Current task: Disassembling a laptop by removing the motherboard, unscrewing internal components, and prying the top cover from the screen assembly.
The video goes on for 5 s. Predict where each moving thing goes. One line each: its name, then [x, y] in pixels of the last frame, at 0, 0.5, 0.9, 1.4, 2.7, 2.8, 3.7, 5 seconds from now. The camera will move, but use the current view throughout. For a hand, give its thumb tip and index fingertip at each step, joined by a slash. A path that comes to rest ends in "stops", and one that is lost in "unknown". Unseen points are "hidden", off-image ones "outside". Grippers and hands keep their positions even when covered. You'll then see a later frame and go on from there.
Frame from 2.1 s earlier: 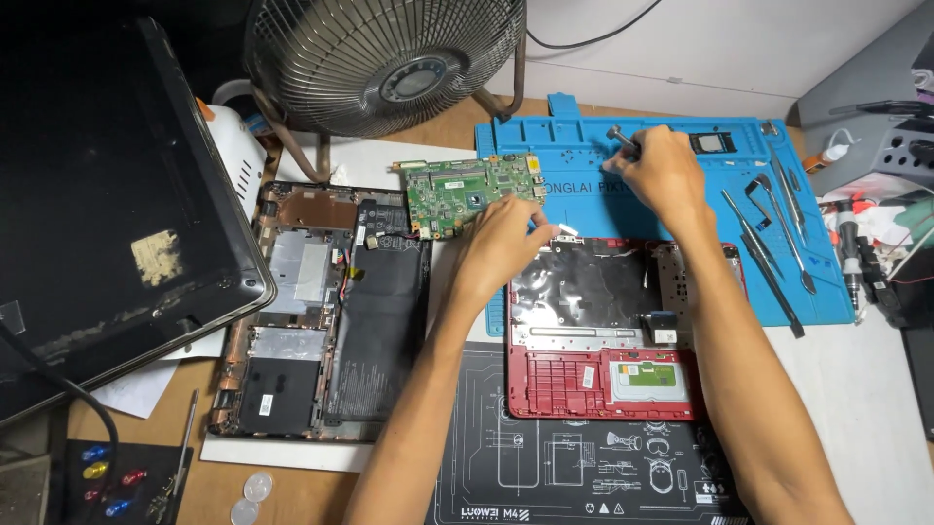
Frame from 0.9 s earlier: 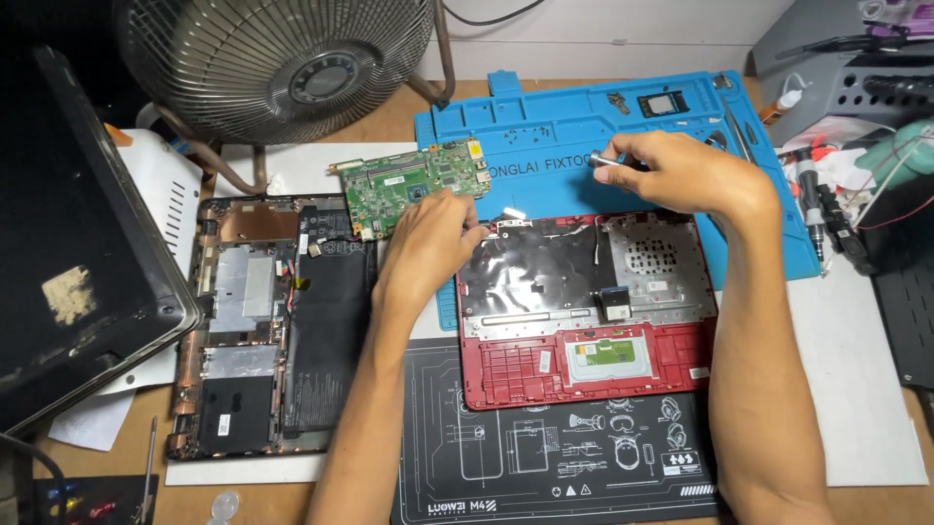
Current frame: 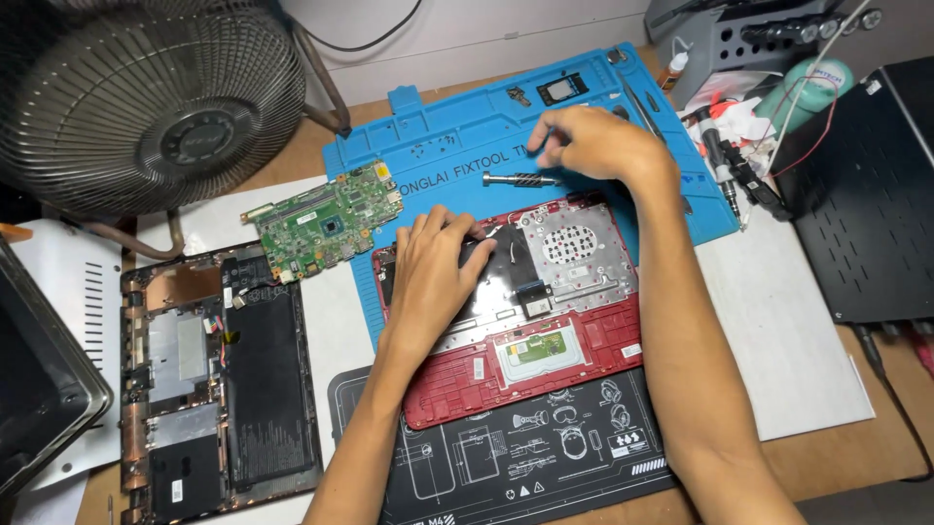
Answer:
metal pry tool: [647, 121] [647, 121] hidden hidden [445, 216] [418, 233] [422, 289] [420, 282]
left hand: [491, 247]/[478, 245] [617, 184]/[614, 193] [665, 170]/[671, 174] [665, 191]/[654, 194] [366, 241]/[368, 239] [365, 243]/[371, 244] [375, 269]/[383, 260] [379, 272]/[367, 269]
right hand: [545, 166]/[537, 156] [709, 129]/[689, 140] [685, 100]/[694, 117] [707, 81]/[716, 94] [470, 213]/[467, 216] [446, 244]/[440, 238] [449, 326]/[445, 326] [441, 282]/[440, 278]

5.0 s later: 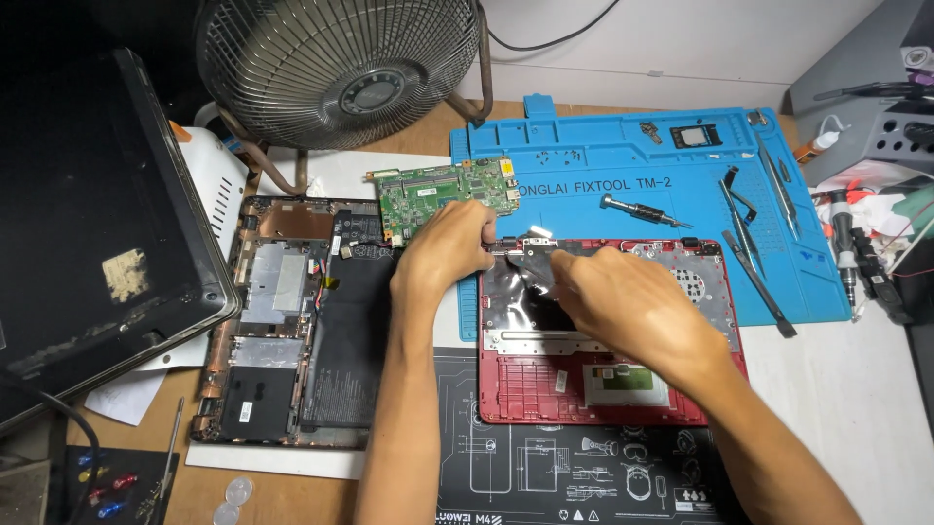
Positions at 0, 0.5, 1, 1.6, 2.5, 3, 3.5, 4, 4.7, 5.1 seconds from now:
metal pry tool: [540, 280] [578, 262] [566, 269] [551, 270] [553, 267] [672, 289] [751, 317] [747, 330] [743, 339] [776, 317]
left hand: [483, 260]/[477, 254] [466, 261]/[477, 226] [485, 264]/[473, 255] [478, 240]/[470, 256] [496, 231]/[495, 243] [503, 235]/[495, 206] [580, 250]/[585, 226] [650, 268]/[652, 248] [700, 256]/[703, 241] [704, 256]/[703, 245]
right hand: [573, 285]/[564, 282] [606, 272]/[619, 280] [586, 277]/[590, 266] [567, 278]/[572, 266] [580, 280]/[567, 261] [666, 280]/[629, 274] [729, 279]/[730, 270] [719, 304]/[728, 303] [725, 304]/[737, 312] [744, 287]/[748, 296]

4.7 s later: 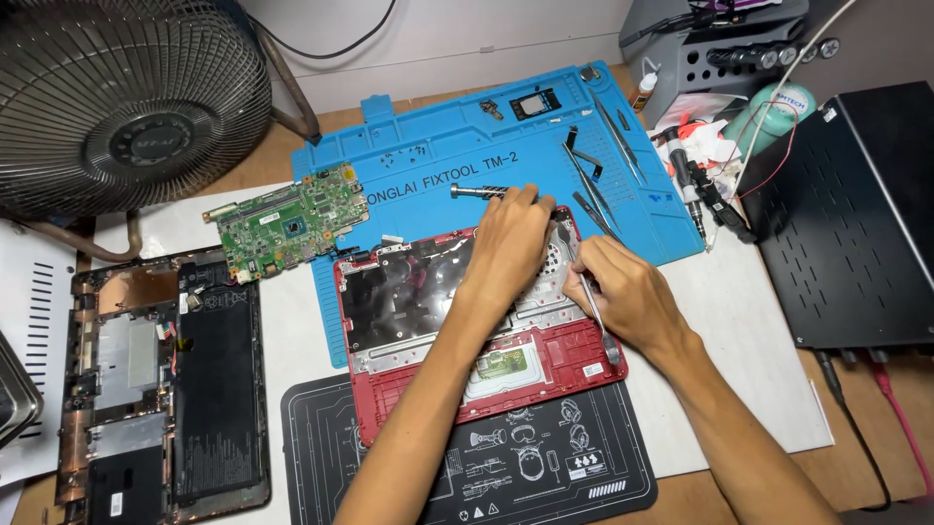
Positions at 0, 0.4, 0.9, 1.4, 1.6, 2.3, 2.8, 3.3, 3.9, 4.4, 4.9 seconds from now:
metal pry tool: [591, 299] [611, 273] [605, 279] [608, 276] [610, 275] [658, 236] [639, 193] [630, 199] [616, 189] stops
left hand: [549, 225]/[550, 209] [551, 224]/[550, 213] [554, 224]/[552, 211] [546, 224]/[553, 213] [542, 221]/[551, 213] [539, 216]/[550, 211] [538, 215]/[542, 210] [544, 211]/[543, 213] [546, 204]/[537, 211] [459, 223]/[464, 213] [346, 248]/[350, 254]
right hand: [571, 269]/[579, 275] [578, 249]/[581, 258] [584, 262]/[579, 268] [585, 259]/[570, 262] [587, 257]/[571, 261] [631, 204]/[630, 210] [643, 197]/[633, 187] [637, 219]/[630, 200] [618, 213]/[617, 208] [611, 216]/[607, 212] [599, 220]/[591, 216]

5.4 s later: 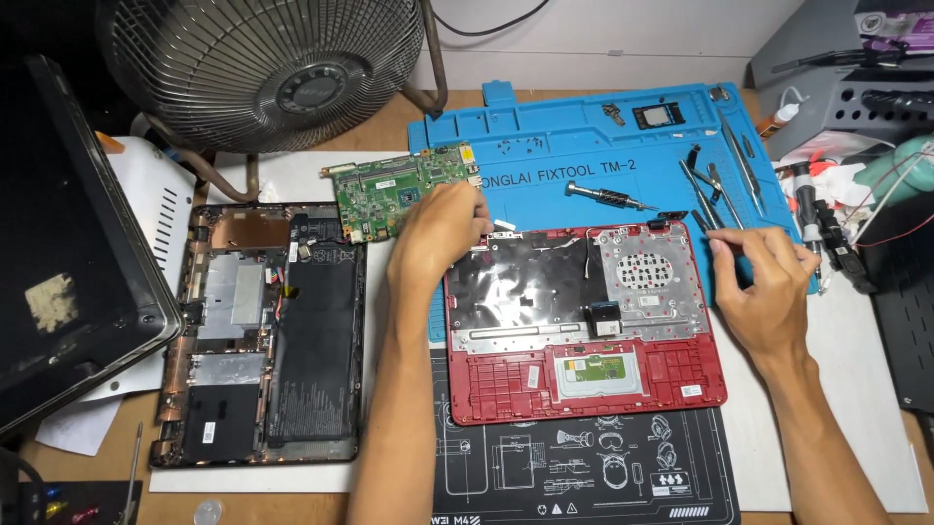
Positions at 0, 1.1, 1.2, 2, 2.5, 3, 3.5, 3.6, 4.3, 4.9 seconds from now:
red laptop top cover: [579, 321] [579, 321] [579, 321] [579, 321] [579, 321] [579, 325] [581, 328] [589, 331] [594, 338] [593, 339]
thin white antenna cable: [587, 248] [587, 248] [587, 248] [587, 248] [587, 248] [587, 248] [587, 248] [587, 248] [604, 256] [652, 226]
left hand: [473, 223]/[482, 238] [518, 189]/[500, 201] [522, 187]/[503, 203] [505, 306]/[497, 292] [460, 239]/[459, 212] [453, 229]/[461, 232] [445, 232]/[456, 240] [441, 238]/[453, 245] [439, 246]/[449, 255] [436, 247]/[449, 255]
right hand: [719, 245]/[710, 239] [721, 244]/[714, 239] [721, 245]/[710, 243] [683, 275]/[675, 270] [601, 261]/[584, 256] [603, 220]/[594, 213] [618, 243]/[605, 225] [614, 266]/[610, 225] [627, 256]/[633, 247] [685, 220]/[678, 199]

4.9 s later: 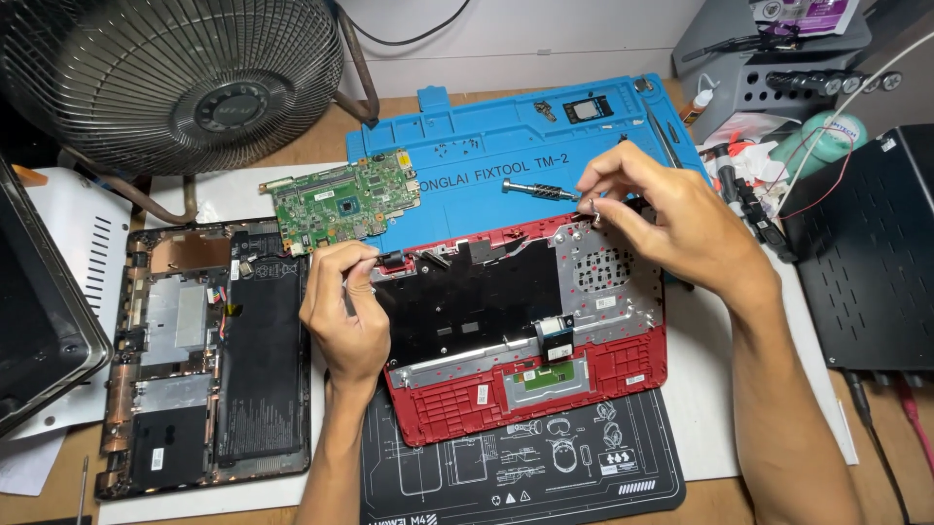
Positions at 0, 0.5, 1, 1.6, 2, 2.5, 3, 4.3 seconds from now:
thin white antenna cable: [576, 216] [578, 206] [580, 219] [563, 221] [547, 236] [565, 222] [582, 214] [653, 193]
right hand: [592, 207]/[582, 188] [594, 193]/[583, 198] [598, 215]/[592, 215] [569, 217]/[569, 211] [556, 247]/[556, 226] [566, 220]/[565, 214] [580, 210]/[569, 206] [628, 207]/[629, 191]

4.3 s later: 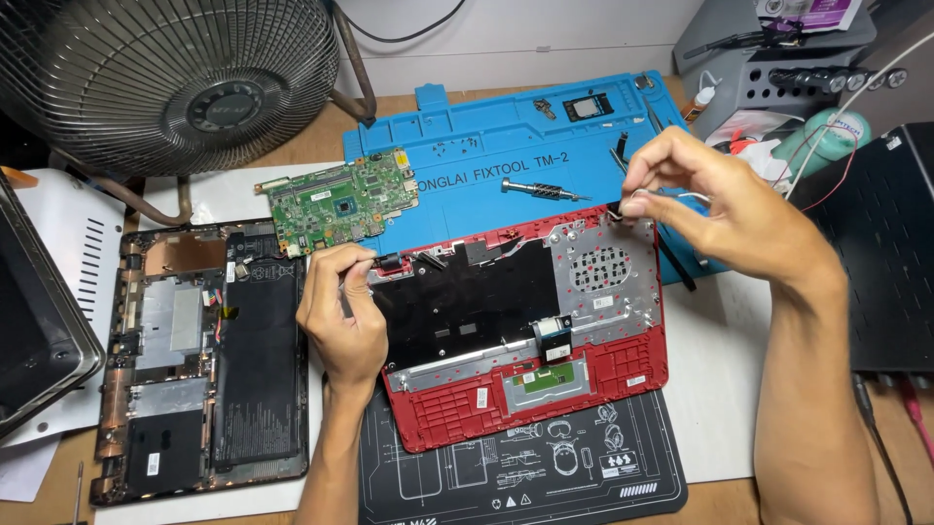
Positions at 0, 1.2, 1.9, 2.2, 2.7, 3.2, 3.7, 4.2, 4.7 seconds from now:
red laptop top cover: [520, 330] [516, 324] [513, 328] [512, 330] [512, 328] [522, 329] [530, 321] [524, 252] [501, 219]
thin white antenna cable: [657, 194] [590, 202] [480, 269] stops
left hand: [351, 262]/[370, 259] [367, 250]/[381, 246] [394, 290]/[370, 261] [425, 406]/[399, 357] [473, 446]/[428, 386] [433, 438]/[422, 395] [411, 396]/[412, 374] [393, 296]/[325, 251] [400, 286]/[372, 271]
right hand: [630, 207]/[630, 191] [609, 195]/[604, 200] [592, 248]/[590, 245] [617, 338]/[614, 310] [616, 359]/[632, 328] [651, 351]/[660, 325] [571, 398]/[585, 354] [567, 249]/[532, 252] [550, 182]/[515, 179]

